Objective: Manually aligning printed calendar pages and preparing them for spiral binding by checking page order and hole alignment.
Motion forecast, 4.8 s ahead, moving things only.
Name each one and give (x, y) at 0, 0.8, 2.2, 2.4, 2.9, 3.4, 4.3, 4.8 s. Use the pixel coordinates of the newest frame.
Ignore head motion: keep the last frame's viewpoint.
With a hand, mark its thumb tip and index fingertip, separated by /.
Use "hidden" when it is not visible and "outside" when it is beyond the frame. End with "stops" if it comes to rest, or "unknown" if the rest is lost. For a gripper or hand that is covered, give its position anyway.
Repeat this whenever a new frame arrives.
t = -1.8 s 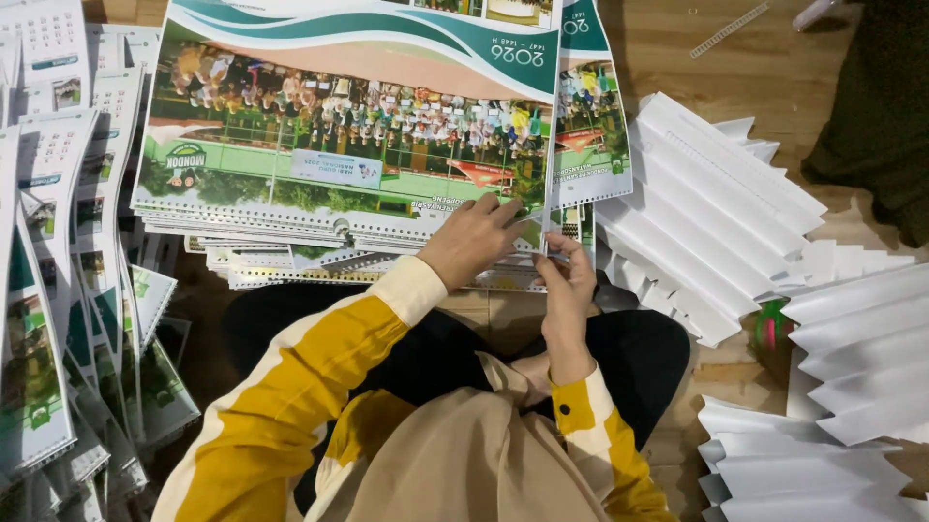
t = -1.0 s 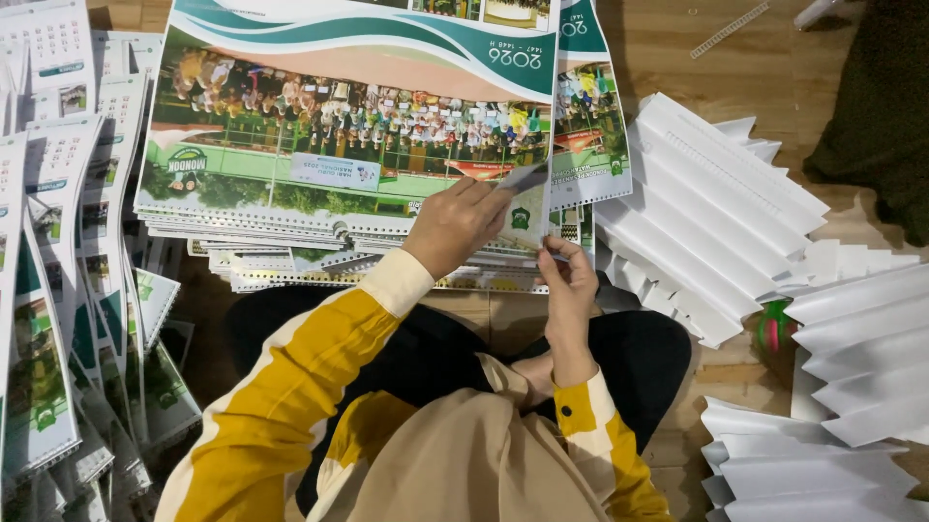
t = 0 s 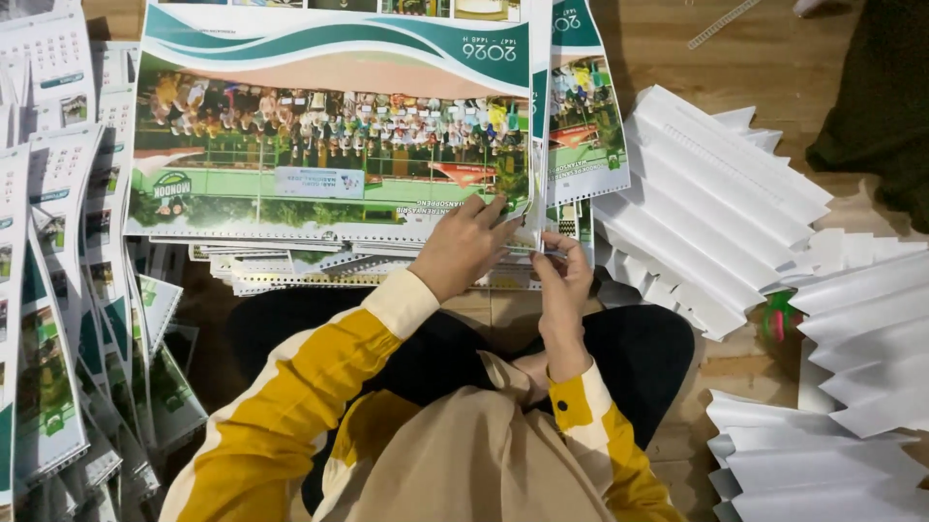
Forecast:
set of 2026 calendar pages: (337, 119) (335, 122) (338, 108) stops
left hand: (499, 249)/(512, 224) (508, 249)/(511, 224) (497, 203)/(496, 198) (459, 155)/(475, 138) (400, 146)/(447, 144) (503, 212)/(516, 214) (466, 190)/(492, 176) (507, 233)/(516, 218)
right hand: (536, 253)/(544, 237) (537, 246)/(545, 237) (546, 240)/(540, 239) (541, 240)/(539, 240) (541, 240)/(538, 253) (545, 239)/(538, 250) (542, 242)/(536, 252) (549, 226)/(542, 241)

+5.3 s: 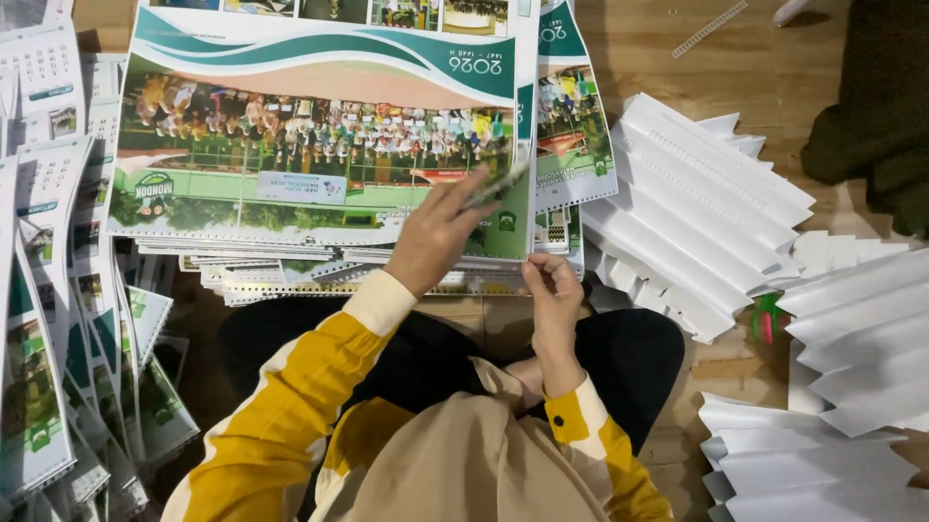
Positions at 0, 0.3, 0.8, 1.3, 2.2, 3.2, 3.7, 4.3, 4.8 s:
set of 2026 calendar pages: (319, 122) (322, 122) (322, 119) (326, 118) (324, 114) (348, 152) (355, 152) (352, 153) (341, 146)
left hand: (475, 205)/(495, 203) (484, 229)/(496, 225) (497, 259)/(501, 232) (475, 192)/(480, 188) (351, 155)/(359, 132) (516, 321)/(520, 302) (302, 165)/(276, 131) (511, 272)/(546, 273) (505, 326)/(526, 306)
right hand: (528, 265)/(530, 259) (527, 265)/(530, 257) (526, 262)/(531, 260) (531, 261)/(533, 258) (521, 265)/(512, 246) (568, 254)/(530, 245) (524, 266)/(516, 255) (529, 274)/(535, 254) (508, 289)/(515, 245)

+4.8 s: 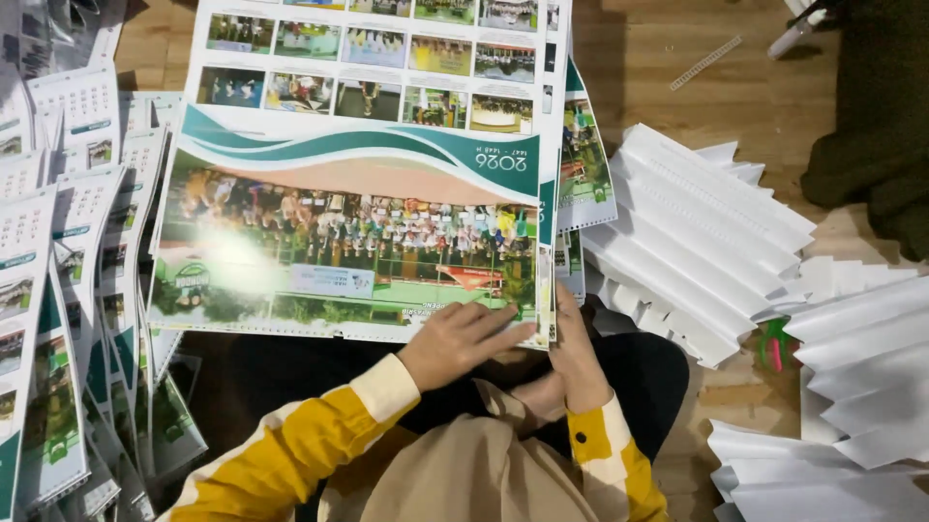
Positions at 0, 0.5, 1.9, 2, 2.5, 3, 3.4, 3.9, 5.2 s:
set of 2026 calendar pages: (360, 174) (354, 191) (382, 68) (381, 63) (373, 87) (399, 176) (405, 193) stops
left hand: (513, 344)/(533, 325) (404, 354)/(427, 373) unknown
right hand: (515, 309)/(522, 267) (518, 277)/(564, 246) (589, 30)/outside (551, 83)/(597, 51) (559, 120)/(573, 107) (571, 189)/(575, 164) (578, 234)/(597, 193) (570, 291)/(607, 238) (576, 284)/(609, 253)

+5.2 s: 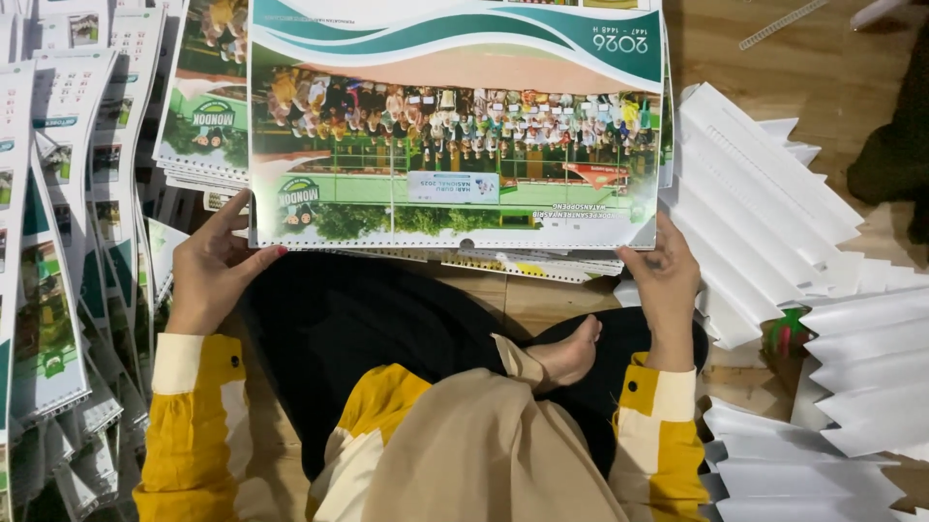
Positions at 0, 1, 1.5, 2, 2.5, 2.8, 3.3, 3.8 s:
left hand: (281, 251)/(240, 194) (518, 243)/(523, 215) (516, 225)/(524, 210) (519, 245)/(526, 221) (518, 246)/(523, 222) (515, 247)/(522, 221) (516, 248)/(519, 217) (249, 237)/(186, 209)
right hand: (624, 249)/(663, 220) (640, 244)/(684, 222) (636, 245)/(643, 242) (650, 248)/(650, 248) (652, 251)/(664, 252) (648, 249)/(672, 228) (640, 249)/(664, 228) (656, 243)/(673, 220)

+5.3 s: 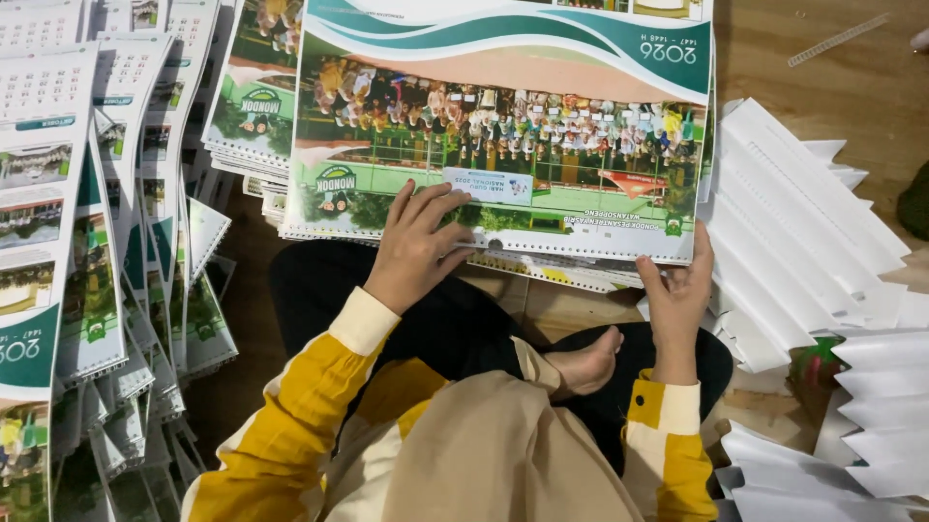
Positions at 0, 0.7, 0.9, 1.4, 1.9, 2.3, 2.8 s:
left hand: (476, 247)/(468, 235) (479, 244)/(476, 242) (480, 244)/(477, 242) (486, 241)/(482, 240) (518, 296)/(528, 273) (547, 354)/(554, 342) (527, 349)/(538, 340)
right hand: (644, 261)/(703, 230) (650, 258)/(712, 226) (649, 259)/(711, 227) (654, 259)/(717, 227) (771, 248)/(792, 232) (751, 225)/(780, 212) (739, 229)/(756, 224)

